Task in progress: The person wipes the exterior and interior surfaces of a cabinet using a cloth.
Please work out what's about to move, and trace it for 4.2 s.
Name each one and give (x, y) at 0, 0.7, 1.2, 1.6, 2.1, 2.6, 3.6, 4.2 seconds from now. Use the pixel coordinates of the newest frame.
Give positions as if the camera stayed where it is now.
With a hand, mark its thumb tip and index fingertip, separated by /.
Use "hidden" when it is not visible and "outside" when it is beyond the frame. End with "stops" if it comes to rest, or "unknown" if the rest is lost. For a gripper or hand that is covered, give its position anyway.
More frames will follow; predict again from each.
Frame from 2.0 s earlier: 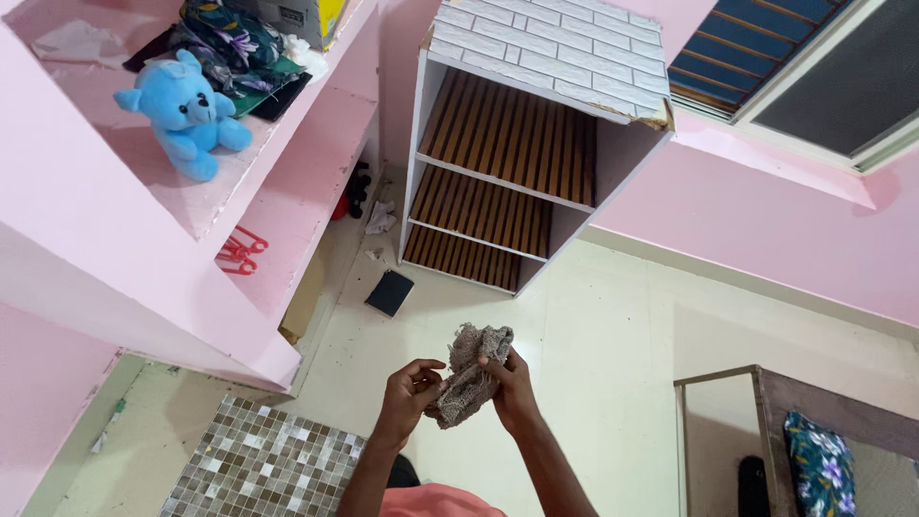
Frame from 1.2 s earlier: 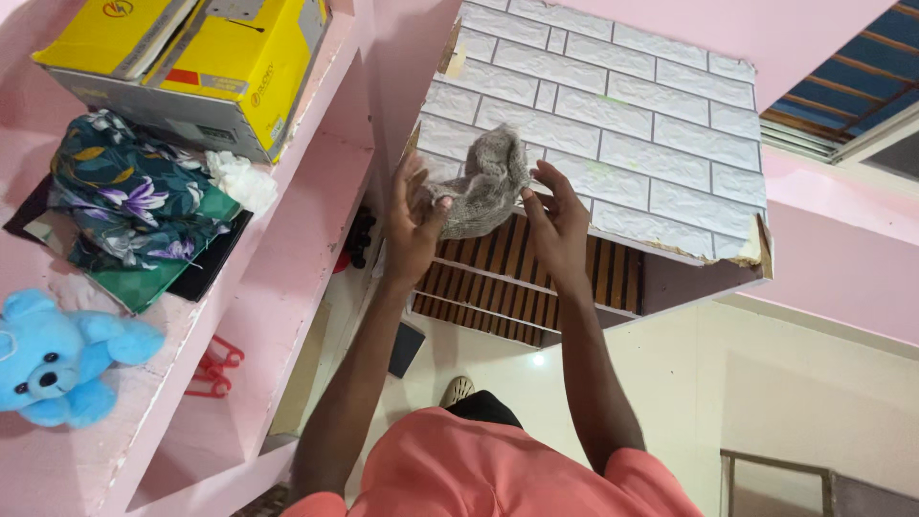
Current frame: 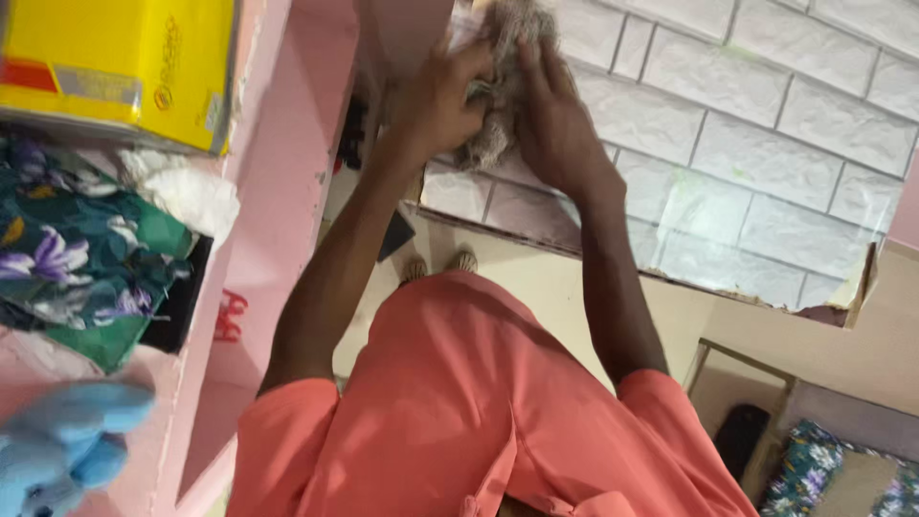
grey-brown cleaning cloth: (503, 79) (483, 136) (469, 161) (514, 27) (519, 35) (518, 110) (510, 164) (510, 164)
white brick-pattern cabinet: (682, 136) (682, 136) (682, 136) (682, 136) (682, 136) (682, 136) (670, 194) (662, 181)
left hand: (487, 99)/(487, 73) (476, 211)/(470, 175) (430, 184)/(440, 159) (470, 40)/(493, 8) (476, 61)/(490, 28) (479, 131)/(493, 112) (419, 198)/(419, 170) (386, 253)/(380, 218)
right hand: (525, 117)/(529, 40) (490, 172)/(503, 109) (498, 200)/(496, 142) (544, 59)/(545, 6) (552, 66)/(544, 9) (554, 134)/(540, 96) (806, 370)/(800, 351) (799, 351)/(792, 336)

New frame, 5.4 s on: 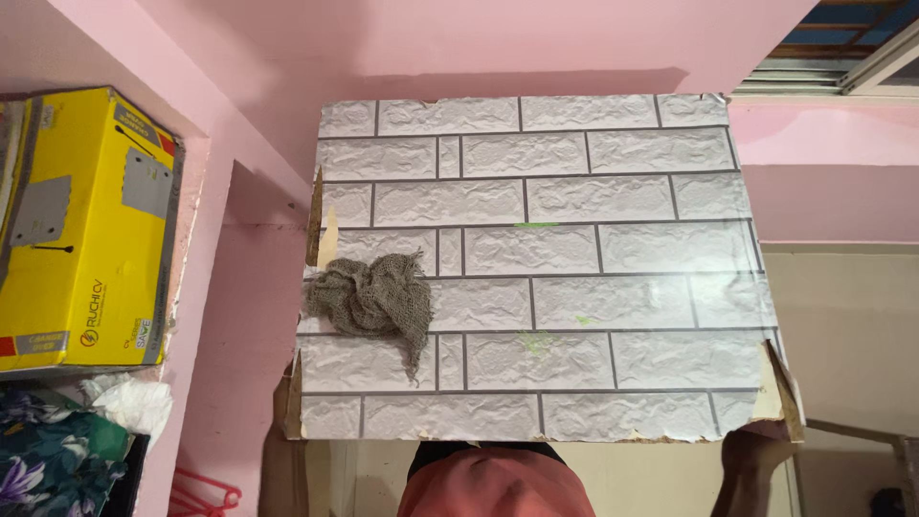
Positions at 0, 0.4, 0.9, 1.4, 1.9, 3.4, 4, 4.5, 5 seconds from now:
grey-brown cleaning cloth: (373, 300) (373, 300) (373, 300) (373, 300) (367, 252) (346, 353) (496, 399) (587, 386) (667, 356)
left hand: (275, 378)/(295, 362) (288, 382)/(307, 372) (283, 384)/(305, 375) (350, 358)/(341, 300) (353, 275)/(361, 234) (327, 392)/(343, 350) (493, 436)/(484, 392) (583, 425)/(587, 386) (678, 398)/(666, 365)
right hand: (793, 404)/(777, 381) (786, 375)/(770, 358) (841, 357)/(820, 345) (810, 312)/(818, 296) (393, 277)/(376, 235) (370, 395)/(350, 353) (539, 434)/(514, 393) (630, 432)/(616, 388) (718, 387)/(696, 348)

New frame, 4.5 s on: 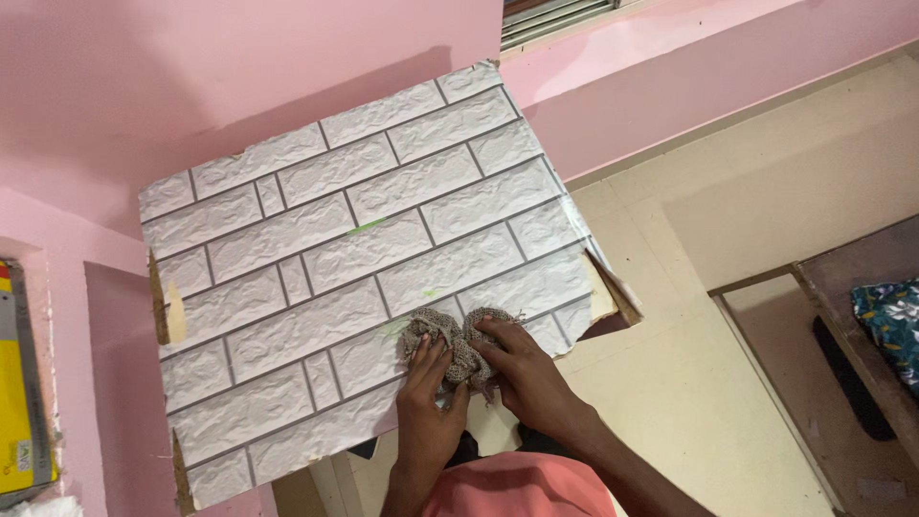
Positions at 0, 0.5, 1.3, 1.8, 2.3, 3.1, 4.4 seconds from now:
grey-brown cleaning cloth: (457, 348) (526, 289) (554, 226) (516, 158) (456, 108) (280, 151) (486, 105)
left hand: (464, 384)/(454, 347) (538, 326)/(520, 302) (579, 251)/(548, 246) (539, 187)/(507, 182) (487, 126)/(457, 125) (312, 162)/(281, 165) (517, 119)/(487, 121)
right hand: (501, 372)/(471, 339) (564, 303)/(533, 276) (590, 209)/(550, 218) (550, 147)/(515, 154) (479, 94)/(447, 108) (307, 131)/(271, 150) (512, 85)/(482, 110)

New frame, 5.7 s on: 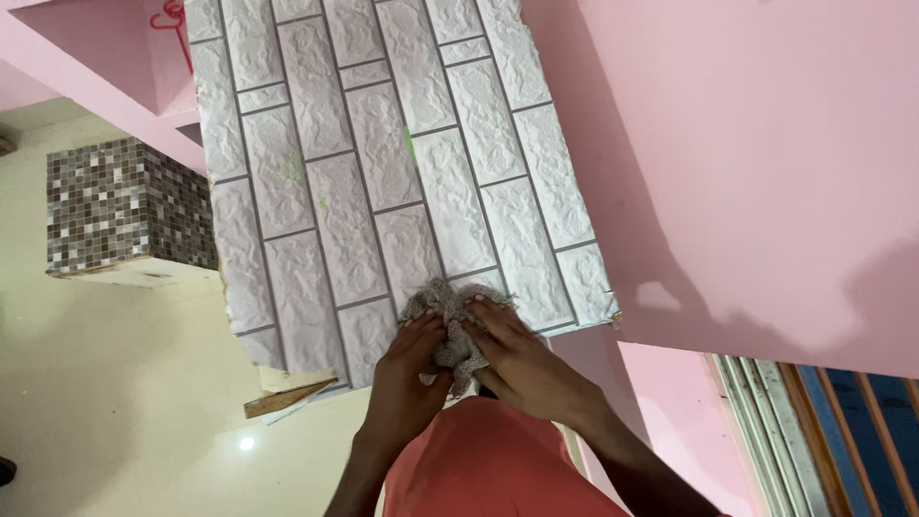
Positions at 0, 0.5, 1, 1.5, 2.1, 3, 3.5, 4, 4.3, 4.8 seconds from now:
grey-brown cleaning cloth: (455, 329) (417, 335) (434, 327) (272, 314) (256, 251) (243, 230) (219, 146) (208, 106) (202, 74) (207, 19)
left hand: (447, 371)/(446, 331) (405, 372)/(408, 336) (417, 369)/(423, 338) (251, 355)/(260, 322) (241, 284)/(247, 252) (220, 256)/(245, 232) (194, 163)/(221, 144) (182, 119)/(205, 103) (178, 85)/(199, 68) (181, 27)/(209, 17)
right hand: (478, 373)/(467, 320) (441, 374)/(427, 329) (478, 363)/(440, 321) (309, 353)/(280, 310) (288, 291)/(266, 240) (222, 281)/(237, 227) (201, 188)/(218, 136) (187, 150)/(204, 103) (181, 113)/(199, 72) (179, 54)/(199, 12)

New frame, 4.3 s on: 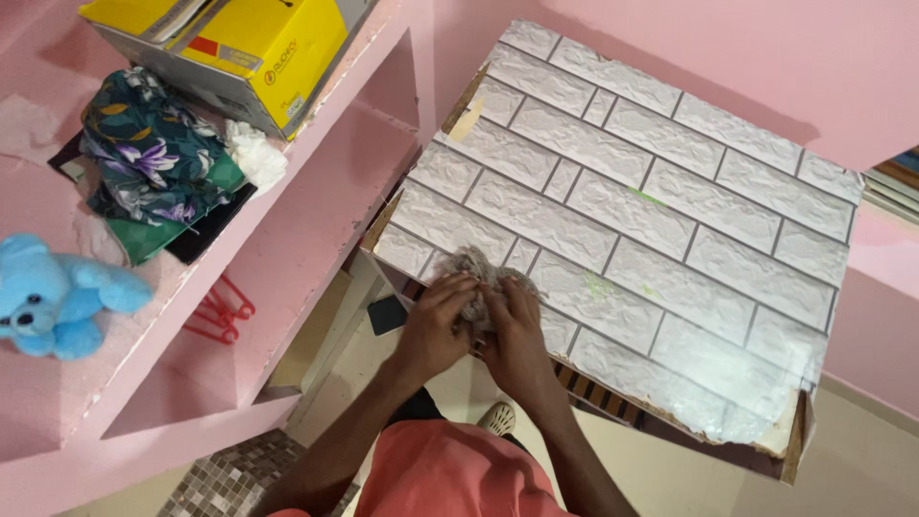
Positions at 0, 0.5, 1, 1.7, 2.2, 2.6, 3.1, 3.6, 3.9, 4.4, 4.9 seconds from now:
grey-brown cleaning cloth: (480, 287) (434, 244) (456, 204) (516, 175) (634, 157) (565, 180) (677, 182) (631, 234) (678, 192) (715, 297) (801, 194)
left hand: (459, 317)/(475, 284) (407, 272)/(431, 242) (427, 236)/(451, 203) (484, 197)/(513, 171) (596, 173)/(628, 153) (528, 203)/(560, 178) (639, 198)/(675, 177) (588, 252)/(623, 230) (640, 204)/(672, 184) (670, 303)/(706, 295) (772, 208)/(803, 191)
right hand: (488, 333)/(485, 286) (440, 291)/(437, 242) (468, 251)/(462, 201) (512, 215)/(520, 168) (621, 193)/(642, 159) (558, 220)/(574, 177) (651, 215)/(689, 188) (623, 278)/(641, 231) (662, 220)/(695, 189) (708, 335)/(740, 299) (781, 224)/(818, 195)

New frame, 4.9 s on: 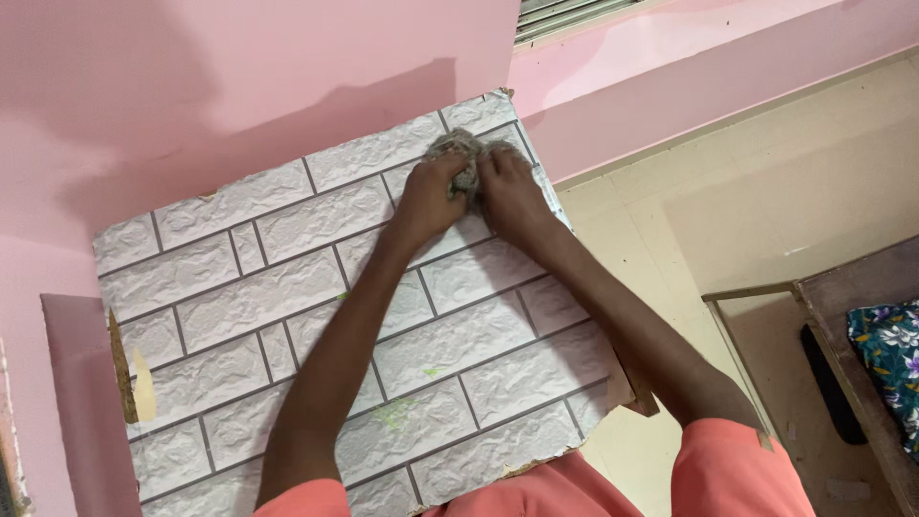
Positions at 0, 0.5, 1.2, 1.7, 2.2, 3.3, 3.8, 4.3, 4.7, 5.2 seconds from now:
grey-brown cleaning cloth: (470, 164) (567, 279) (331, 499) outside (519, 422) (592, 378) (414, 496) outside outside (457, 487)
left hand: (463, 194)/(469, 160) (542, 311)/(561, 273) outside/(327, 512) outside (504, 459)/(514, 419) (568, 406)/(583, 366) outside/(410, 496) outside outside (436, 514)/(453, 498)
right hand: (483, 196)/(481, 154) (585, 321)/(577, 273) outside/(332, 496) outside (543, 462)/(529, 411) (603, 422)/(602, 377) outside/(420, 495) outside outside (472, 505)/(463, 489)

